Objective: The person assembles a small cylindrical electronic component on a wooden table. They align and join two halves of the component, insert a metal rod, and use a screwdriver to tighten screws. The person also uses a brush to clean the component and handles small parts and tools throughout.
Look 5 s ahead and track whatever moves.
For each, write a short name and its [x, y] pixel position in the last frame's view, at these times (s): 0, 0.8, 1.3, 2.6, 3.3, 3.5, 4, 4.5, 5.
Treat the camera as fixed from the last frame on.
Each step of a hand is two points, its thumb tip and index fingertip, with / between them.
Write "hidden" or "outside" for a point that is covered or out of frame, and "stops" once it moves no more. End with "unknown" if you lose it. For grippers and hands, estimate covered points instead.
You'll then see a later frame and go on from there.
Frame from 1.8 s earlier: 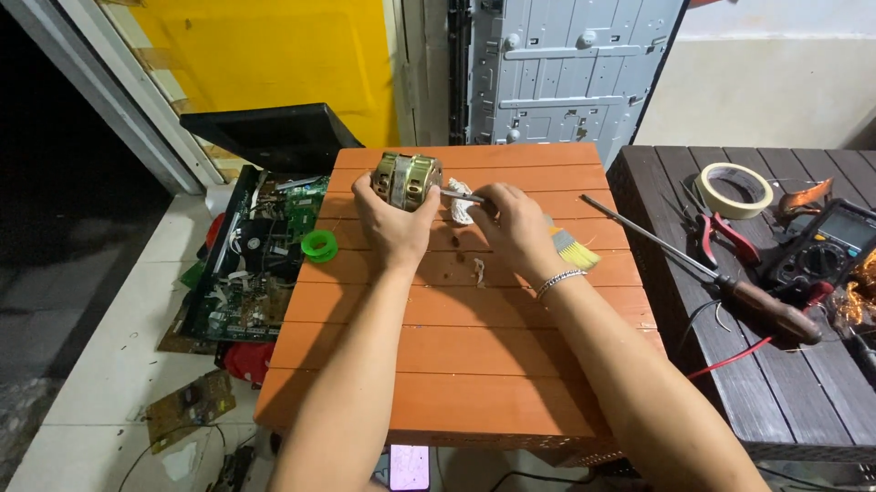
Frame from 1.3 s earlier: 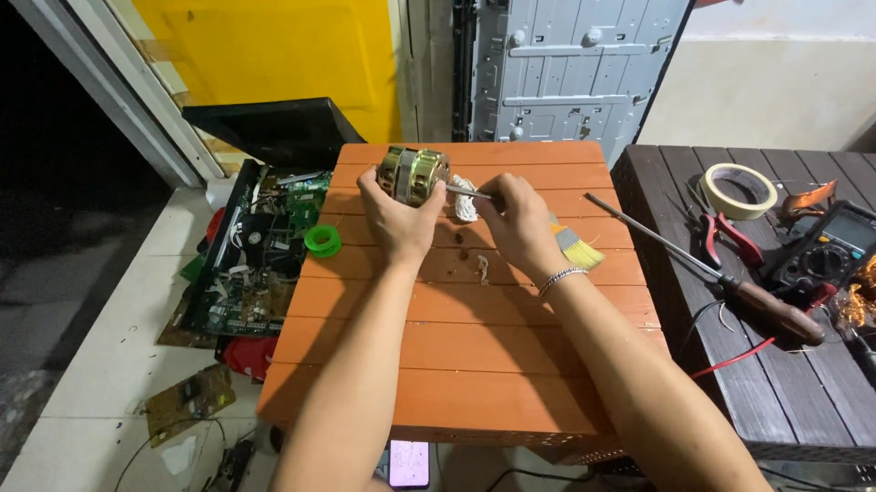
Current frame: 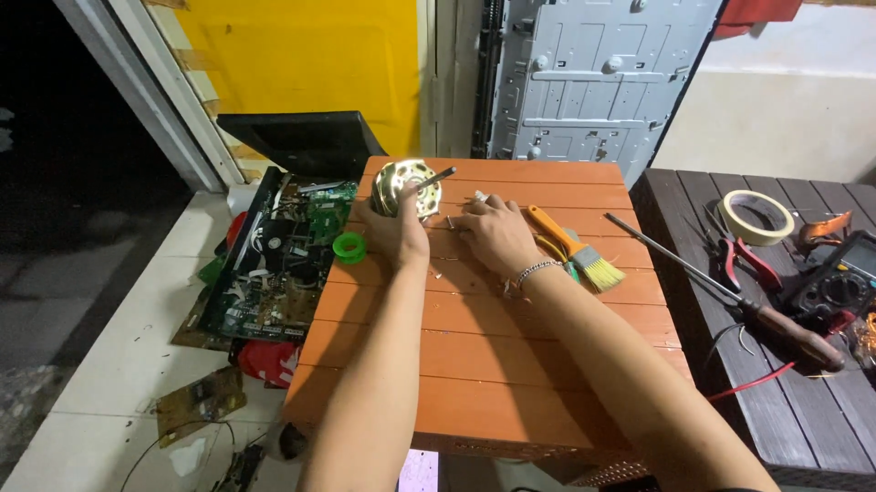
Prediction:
brass-colored electric motor with shaft: [407, 189] [423, 188] [459, 200] [491, 219] [505, 218] stops
left hand: [413, 176]/[383, 190] [444, 185]/[395, 183] [482, 211]/[441, 192] [517, 225]/[469, 198] [516, 219]/[519, 198] [518, 214]/[520, 202] [516, 209]/[519, 203] stops
right hand: [464, 234]/[463, 224] [476, 217]/[473, 211] [535, 209]/[538, 194] [561, 217]/[547, 204] [531, 214]/[530, 195] [528, 210]/[529, 195] [531, 204]/[527, 211] [532, 206]/[528, 206] [531, 208]/[526, 204]

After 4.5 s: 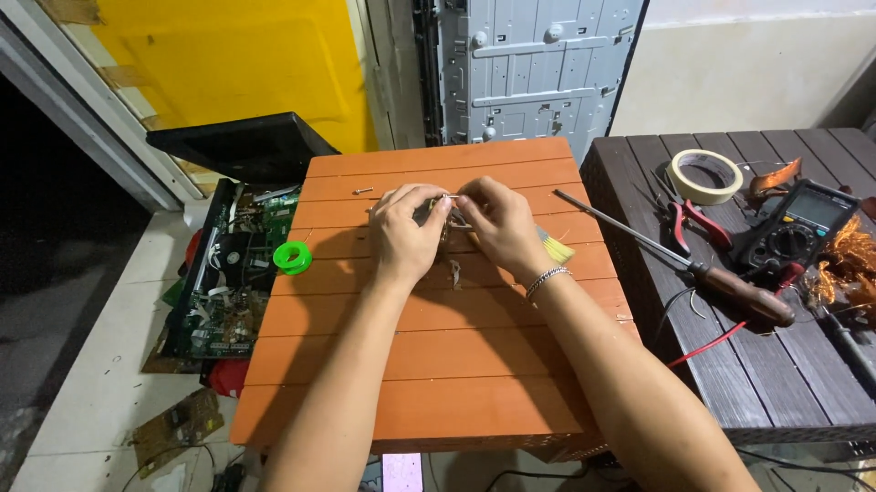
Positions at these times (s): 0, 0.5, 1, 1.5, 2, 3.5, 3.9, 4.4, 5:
brass-colored electric motor with shaft: [433, 216] [430, 217] [428, 215] [429, 218] [429, 222] [434, 229] [421, 229] [420, 243] [434, 248]
left hand: [447, 202]/[446, 198] [447, 200]/[447, 198] [442, 193]/[440, 198] [398, 184]/[403, 192] [399, 188]/[406, 196] [409, 189]/[413, 196] [397, 192]/[401, 198] [384, 192]/[393, 204] [399, 196]/[405, 210]
right hand: [462, 200]/[459, 200] [461, 202]/[456, 198] [463, 199]/[463, 191] [458, 196]/[460, 192] [452, 197]/[448, 189] [451, 203]/[448, 185] [407, 259]/[423, 193] [430, 269]/[408, 196] [455, 260]/[429, 211]

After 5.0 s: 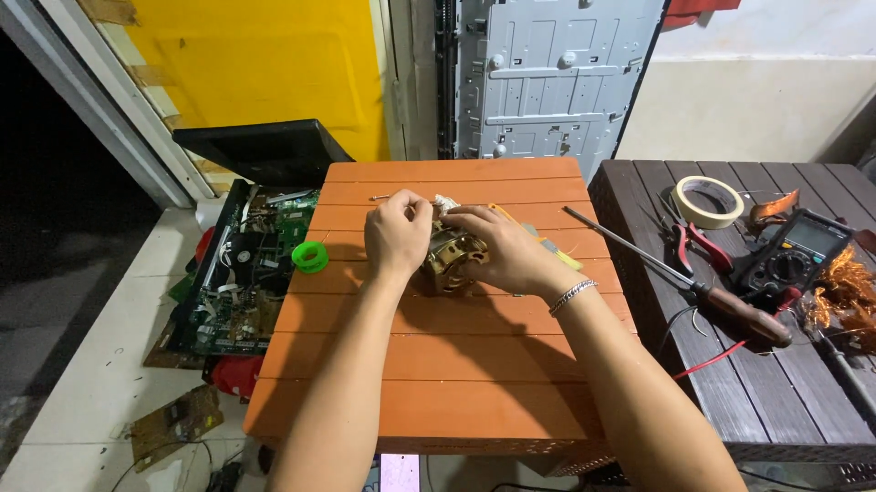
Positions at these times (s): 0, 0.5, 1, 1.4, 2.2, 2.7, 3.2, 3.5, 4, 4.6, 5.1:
brass-colored electric motor with shaft: [450, 256] [453, 261] [457, 262] [455, 259] [456, 199] [455, 203] stops
left hand: [419, 204]/[424, 218] [455, 213]/[459, 217] [440, 246]/[413, 215] [450, 288]/[426, 241] [473, 211]/[452, 184] [492, 212]/[462, 196] [486, 211]/[457, 194] [496, 218]/[460, 196] [492, 216]/[460, 194] [491, 213]/[458, 197] [495, 220]/[460, 196]
right hand: [470, 267]/[446, 219] [470, 218]/[458, 203] [481, 217]/[481, 209] [481, 218]/[480, 211] [484, 211]/[486, 207] [482, 207]/[486, 206] [478, 209]/[481, 205] [477, 209]/[479, 206] [481, 201]/[478, 200] [482, 205]/[480, 199] [478, 209]/[483, 200]

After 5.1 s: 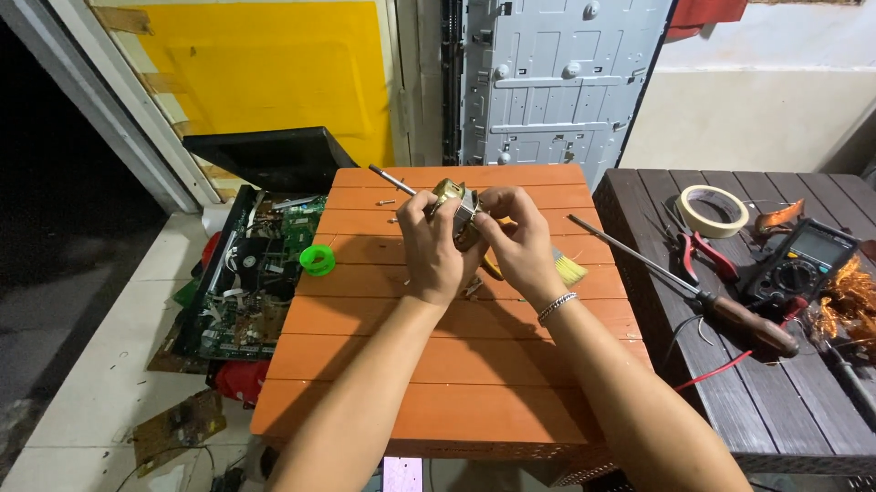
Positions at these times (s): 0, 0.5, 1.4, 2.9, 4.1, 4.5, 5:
brass-colored electric motor with shaft: [456, 212] [454, 212] [451, 218] [452, 232] stops
long screwdriver with brown handle: [688, 287] [688, 287] [688, 287] [688, 287] [600, 246] [594, 251] [594, 244]
left hand: [496, 225]/[462, 202] [490, 226]/[462, 200] [452, 206]/[441, 179] [474, 222]/[452, 198] [468, 219]/[450, 208] stops
right hand: [479, 214]/[484, 206] [481, 210]/[483, 210] [465, 233]/[483, 184] [537, 207]/[538, 205] [598, 248]/[585, 241] [592, 253]/[579, 246] [584, 242]/[576, 236]

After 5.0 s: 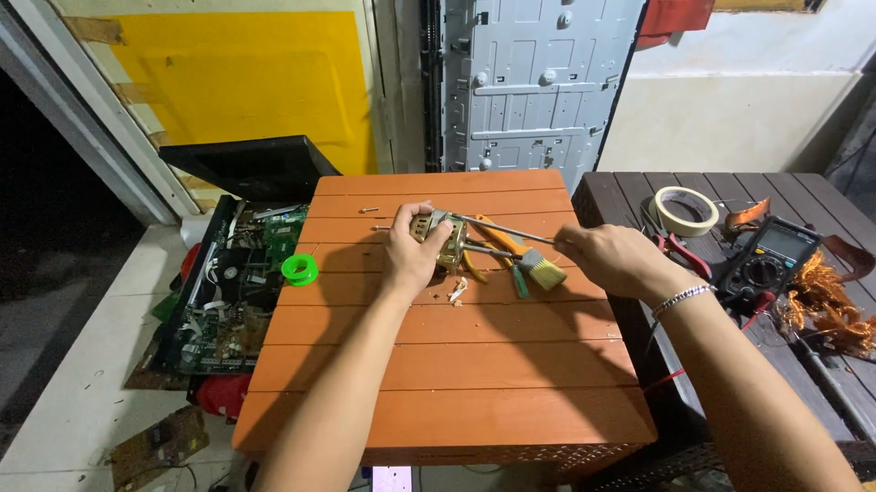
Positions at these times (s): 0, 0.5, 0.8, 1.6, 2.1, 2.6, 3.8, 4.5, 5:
long screwdriver with brown handle: [575, 247] [583, 244] [578, 241] [578, 246] [580, 240] [587, 243] [614, 197] [529, 213] [587, 275]
left hand: [454, 225]/[436, 215] [452, 224]/[434, 213] [454, 227]/[434, 215] [456, 227]/[438, 212] [459, 228]/[441, 212] [463, 230]/[443, 212] [453, 231]/[443, 208] [478, 241]/[437, 211] [470, 237]/[435, 211]
right hand: [566, 246]/[558, 241] [539, 238]/[544, 232] [525, 234]/[532, 228] [506, 227]/[519, 226] [498, 227]/[506, 224] [486, 217]/[498, 217] [666, 92]/[625, 115] [534, 272]/[529, 244] [635, 344]/[619, 291]

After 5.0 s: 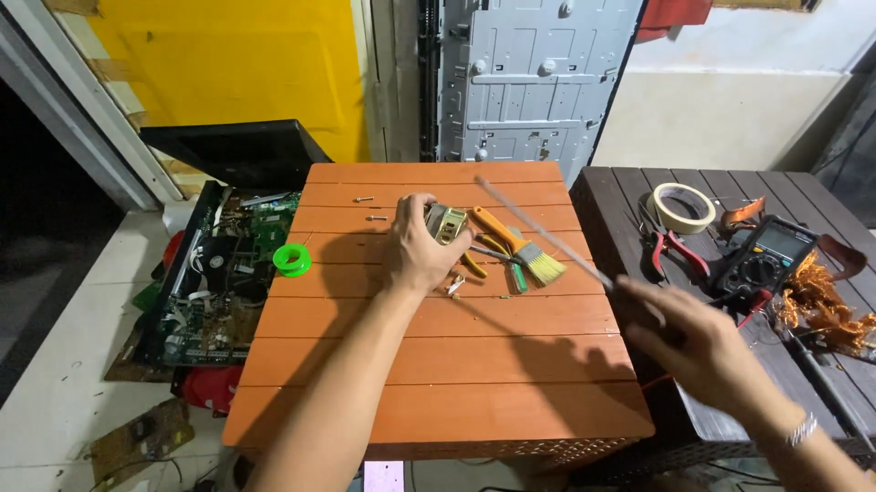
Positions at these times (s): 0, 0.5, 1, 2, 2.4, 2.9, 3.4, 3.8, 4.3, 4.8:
long screwdriver with brown handle: [589, 268] [568, 285] [573, 282] [588, 266] [588, 274] [588, 271] [595, 251] [589, 251] stops
right hand: [634, 337]/[620, 284] [615, 344]/[595, 292] [620, 337]/[599, 287] [634, 297]/[606, 269] [638, 289]/[614, 304] [629, 305]/[607, 281] [611, 281]/[611, 253] [606, 275]/[606, 240] [482, 239]/[492, 241] [486, 251]/[490, 249]

